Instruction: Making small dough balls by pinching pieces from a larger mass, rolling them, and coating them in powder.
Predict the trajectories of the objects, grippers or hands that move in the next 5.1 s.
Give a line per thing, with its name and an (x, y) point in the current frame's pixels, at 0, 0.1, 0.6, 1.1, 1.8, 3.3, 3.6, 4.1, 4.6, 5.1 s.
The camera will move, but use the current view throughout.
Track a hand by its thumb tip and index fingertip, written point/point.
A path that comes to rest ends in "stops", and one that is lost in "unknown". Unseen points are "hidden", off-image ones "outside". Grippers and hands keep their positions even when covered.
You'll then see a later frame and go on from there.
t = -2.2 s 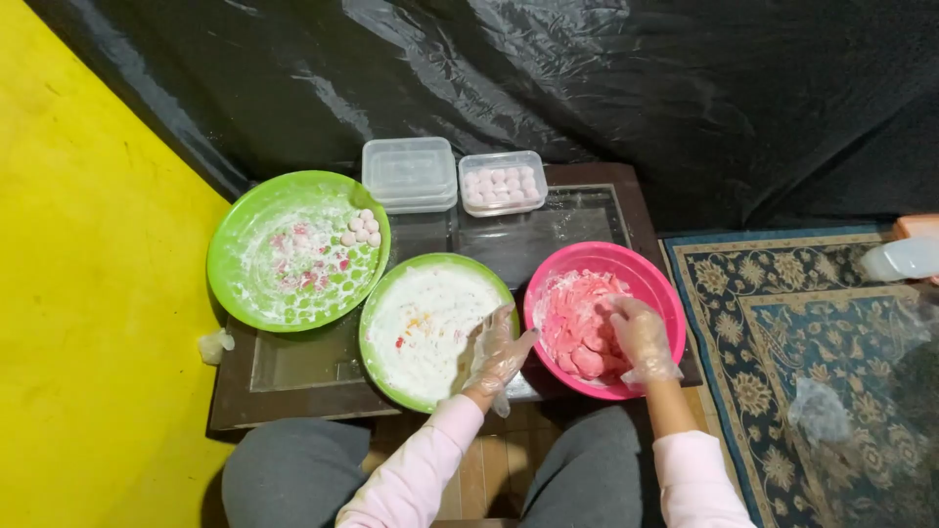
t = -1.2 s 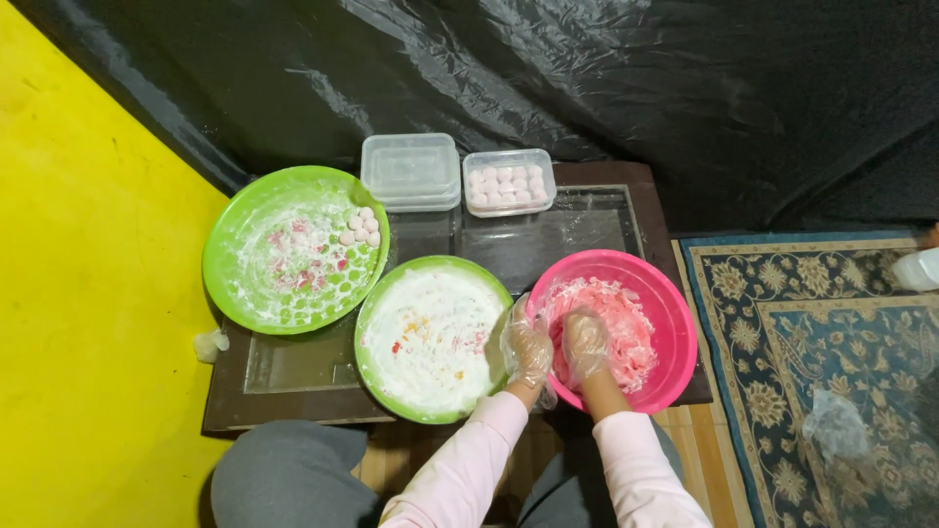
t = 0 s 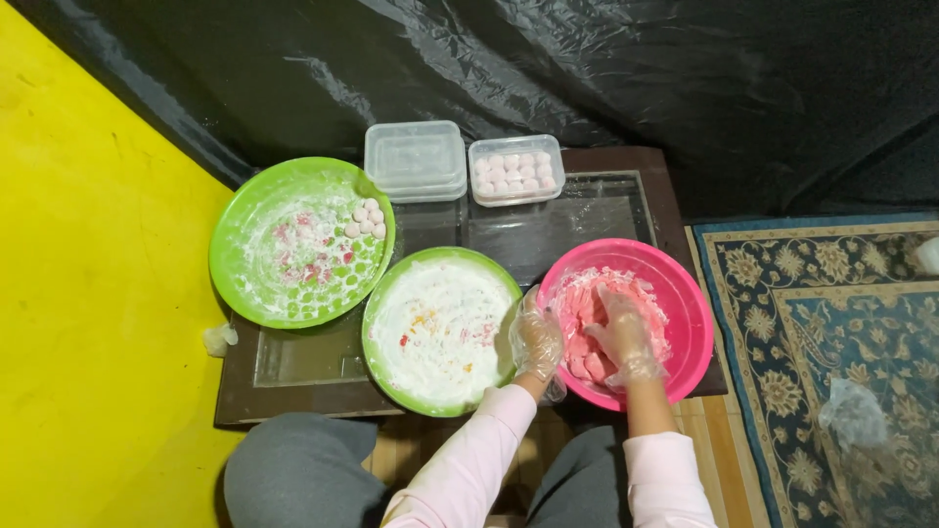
left hand: (550, 311)/(542, 288) (550, 310)/(541, 288) (549, 309)/(541, 287) (548, 309)/(541, 285) (548, 313)/(541, 288) (546, 311)/(538, 288) (544, 310)/(536, 288) (565, 311)/(539, 285) (600, 318)/(608, 304) (591, 326)/(590, 306)
right hand: (586, 330)/(600, 291) (573, 336)/(591, 290) (578, 320)/(578, 318) (580, 325)/(592, 312) (579, 326)/(579, 317) (572, 316)/(576, 314) (584, 322)/(585, 321) (612, 299)/(614, 294) (598, 319)/(595, 294) (599, 329)/(598, 286)

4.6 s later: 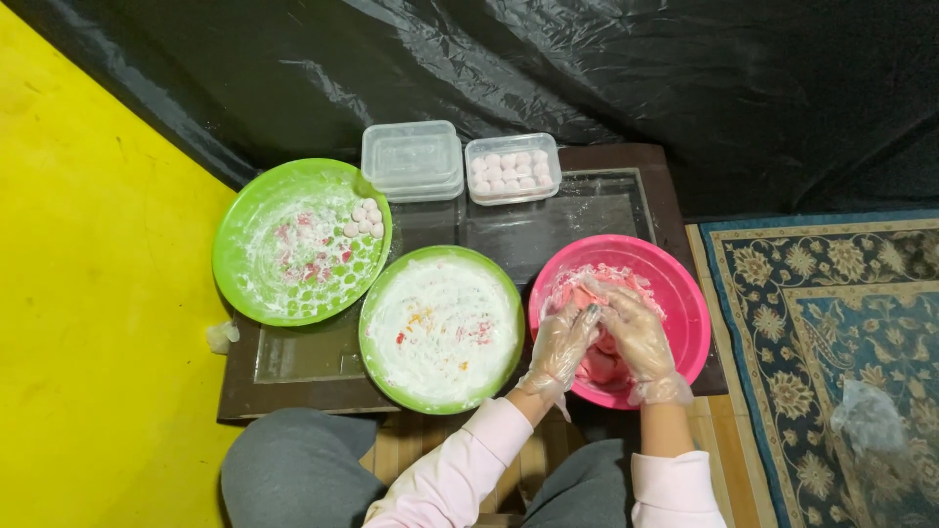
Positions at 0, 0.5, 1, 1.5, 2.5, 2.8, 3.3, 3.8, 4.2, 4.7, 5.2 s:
small piece of pink dough: (582, 304) (569, 302) (543, 323) (496, 370) (451, 375) (459, 387) (468, 390) (441, 383) (445, 379) (459, 394) (459, 389)
left hand: (595, 312)/(603, 298) (586, 320)/(584, 300) (535, 339)/(530, 349) (497, 393)/(495, 401) (454, 383)/(447, 356) (469, 390)/(471, 388) (457, 404)/(470, 386) (440, 389)/(451, 361) (460, 382)/(452, 366) (454, 387)/(461, 385) (450, 404)/(462, 380)
right hand: (592, 313)/(589, 288) (594, 323)/(592, 280) (533, 348)/(539, 298) (502, 357)/(499, 344) (461, 405)/(465, 346) (448, 417)/(448, 372) (475, 363)/(471, 373) (453, 406)/(431, 367) (446, 416)/(442, 359) (454, 383)/(450, 379) (459, 365)/(455, 360)

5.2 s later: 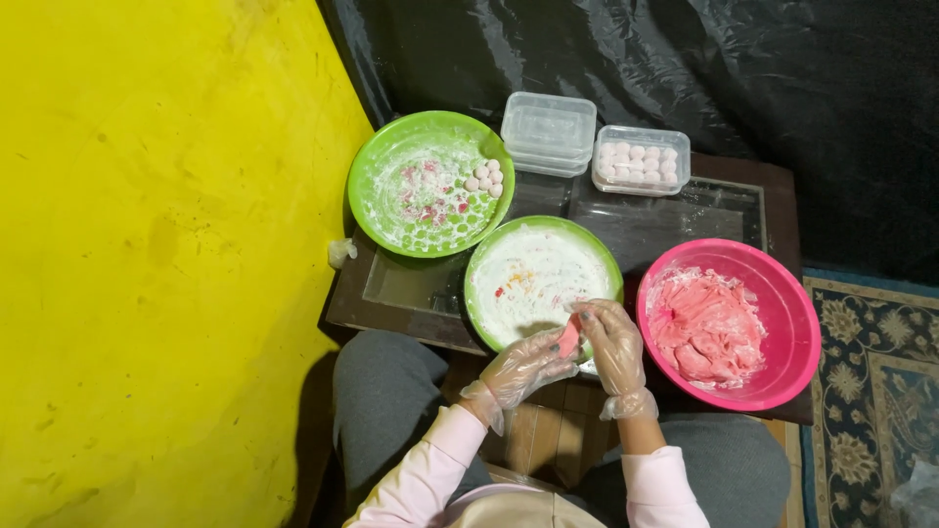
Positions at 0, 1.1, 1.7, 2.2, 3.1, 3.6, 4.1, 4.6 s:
small piece of pink dough: (569, 336) (566, 340) (555, 325) (549, 324) (564, 342) (550, 311) (556, 326) (565, 337)
left hand: (556, 348)/(567, 332) (562, 338)/(562, 336) (548, 331)/(556, 318) (558, 336)/(551, 320) (549, 345)/(560, 341) (549, 322)/(551, 312) (552, 327)/(550, 325) (553, 344)/(557, 340)
right hand: (580, 311)/(573, 309) (580, 318)/(565, 333) (566, 331)/(561, 309) (545, 344)/(559, 302) (583, 304)/(570, 321) (567, 344)/(543, 311) (549, 341)/(556, 324) (584, 299)/(568, 327)

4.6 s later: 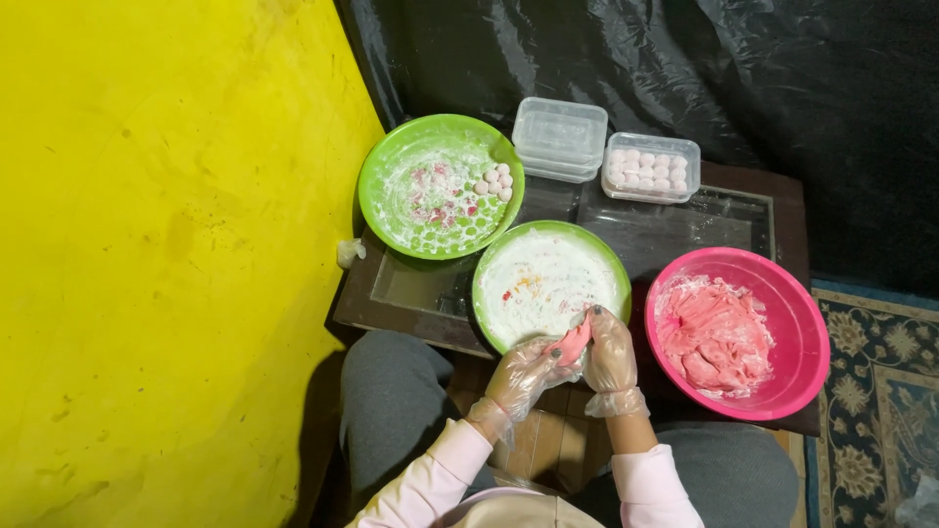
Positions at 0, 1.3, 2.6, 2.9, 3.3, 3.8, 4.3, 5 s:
small piece of pink dough: (574, 340) (558, 336) (548, 330) (551, 328) (550, 341) (550, 347) (549, 354) (536, 354)
left hand: (561, 347)/(565, 343) (562, 340)/(560, 332) (545, 339)/(552, 320) (547, 342)/(559, 319) (529, 322)/(559, 318) (540, 332)/(551, 311) (546, 337)/(561, 331) (526, 317)/(549, 307)
right hand: (594, 303)/(578, 330) (550, 356)/(560, 313) (576, 343)/(573, 314) (560, 345)/(561, 329) (553, 341)/(555, 328) (557, 366)/(545, 342) (549, 368)/(550, 329) (534, 369)/(547, 364)

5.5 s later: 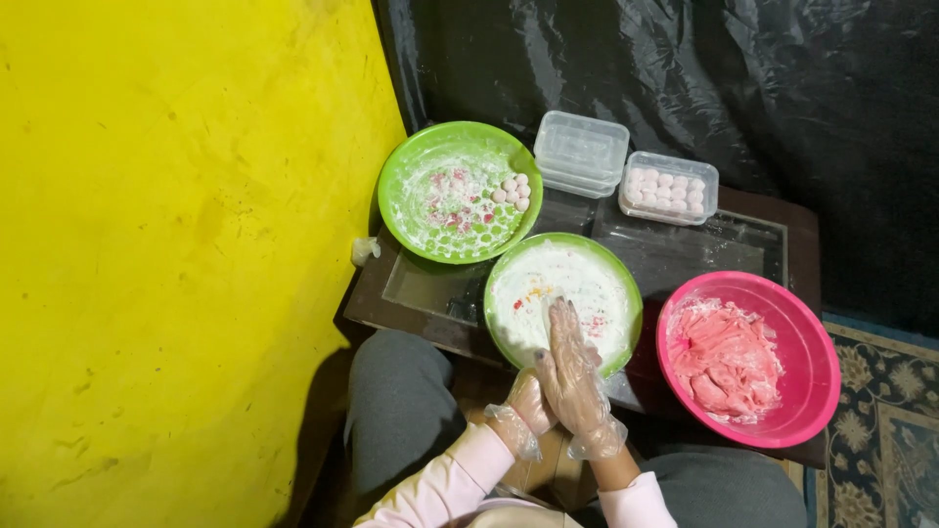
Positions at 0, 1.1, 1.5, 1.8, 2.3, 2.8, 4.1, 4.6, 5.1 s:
left hand: (556, 343)/(573, 324) (500, 313)/(554, 303) (509, 322)/(578, 308) (476, 302)/(557, 294) (507, 324)/(546, 289) (488, 295)/(555, 286) (505, 308)/(545, 273) (481, 290)/(553, 279) (499, 321)/(530, 278)
right hand: (543, 354)/(556, 310) (513, 362)/(527, 313) (518, 330)/(546, 285) (523, 354)/(548, 309) (524, 313)/(548, 271) (516, 350)/(537, 299) (511, 309)/(538, 263) (515, 340)/(535, 293) (510, 312)/(536, 271)

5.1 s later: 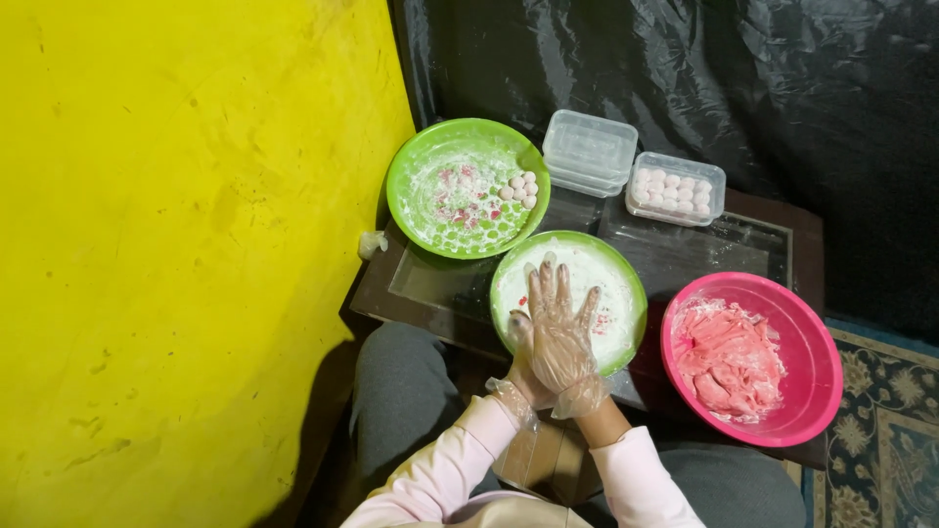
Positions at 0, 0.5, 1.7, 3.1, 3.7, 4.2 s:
small piece of pink dough: hidden hidden hidden (555, 362) (535, 312) (541, 314)
left hand: (503, 321)/(535, 278) (490, 298)/(556, 294) (500, 320)/(534, 286) (554, 328)/(566, 341) (541, 313)/(536, 300) (546, 314)/(543, 311)
right hand: (515, 312)/(542, 271) (518, 343)/(541, 297) (516, 336)/(538, 289) (563, 298)/(575, 278) (576, 341)/(581, 337) (546, 347)/(550, 346)

